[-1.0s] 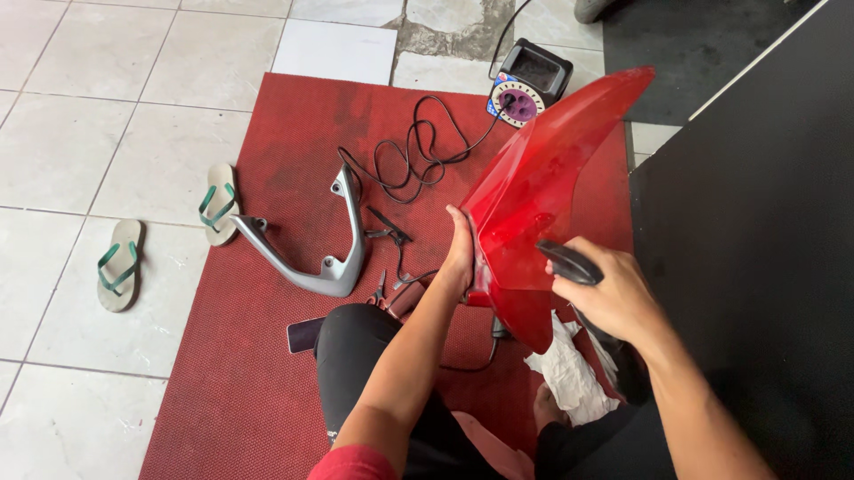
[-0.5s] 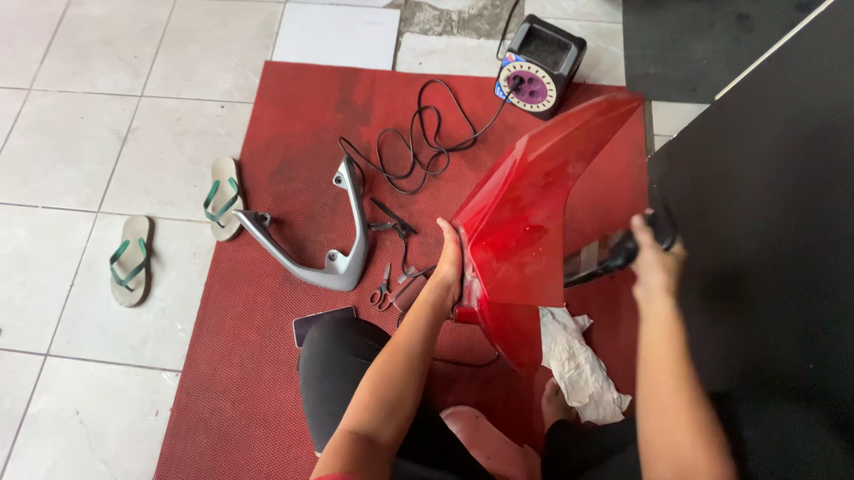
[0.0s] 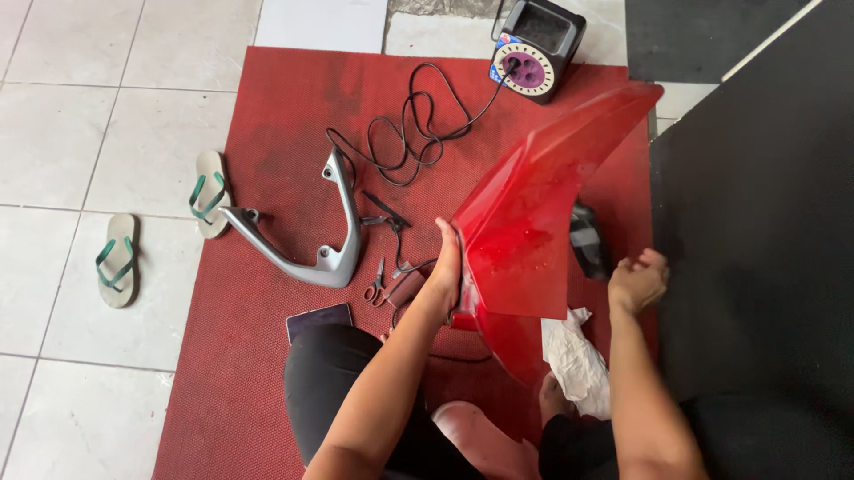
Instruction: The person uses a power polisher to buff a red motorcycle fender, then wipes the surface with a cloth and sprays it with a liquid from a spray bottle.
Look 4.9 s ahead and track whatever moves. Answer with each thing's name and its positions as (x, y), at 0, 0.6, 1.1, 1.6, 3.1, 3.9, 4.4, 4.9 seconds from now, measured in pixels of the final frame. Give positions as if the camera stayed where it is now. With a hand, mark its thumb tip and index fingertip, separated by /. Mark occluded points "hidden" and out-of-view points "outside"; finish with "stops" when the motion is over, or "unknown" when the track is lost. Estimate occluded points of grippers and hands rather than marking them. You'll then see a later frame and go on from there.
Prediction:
red motorcycle fender: (527, 224) (537, 223) (546, 215) (550, 216) (538, 204) (496, 215) (470, 221) (467, 223)
black spray bottle: (588, 241) (588, 241) (588, 241) (588, 241) (588, 241) (613, 210) (615, 228) (580, 208)
left hand: (439, 217)/(489, 228) (444, 214)/(505, 224) (444, 218)/(509, 222) (442, 217)/(507, 216) (434, 217)/(507, 218) (400, 232)/(458, 238) (397, 240)/(448, 241) (393, 234)/(440, 233)
right hand: (628, 254)/(644, 243) (500, 329)/(520, 263) (491, 334)/(507, 267) (517, 322)/(538, 257) (482, 347)/(498, 275) (584, 217)/(611, 186) (579, 221)/(600, 199) (583, 191)/(597, 172)

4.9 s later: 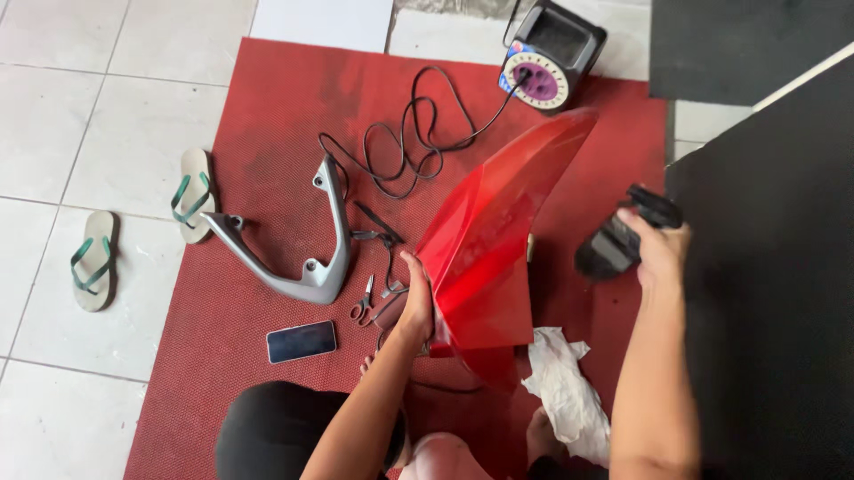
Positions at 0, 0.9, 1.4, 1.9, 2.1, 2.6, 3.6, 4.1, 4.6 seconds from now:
red motorcycle fender: (487, 243) (517, 246) (523, 263) (526, 270) (527, 264) (510, 255) (501, 248) (503, 249) (508, 253)
black spray bottle: (621, 240) (640, 370) (650, 368) (649, 356) (651, 360) (624, 293) (583, 243) (588, 239) (567, 305)
left hand: (404, 252)/(455, 249) (416, 245)/(485, 240) (424, 252)/(488, 250) (437, 254)/(495, 264) (439, 252)/(498, 261) (424, 248)/(485, 251) (419, 242)/(474, 247) (420, 244)/(474, 247) (426, 247)/(490, 249)
right hand: (623, 217)/(640, 194) (623, 305)/(608, 272) (622, 285)/(614, 269) (633, 269)/(624, 254) (630, 274)/(622, 257) (618, 243)/(643, 222) (586, 240)/(609, 231) (593, 233)/(621, 224) (563, 261)/(593, 203)

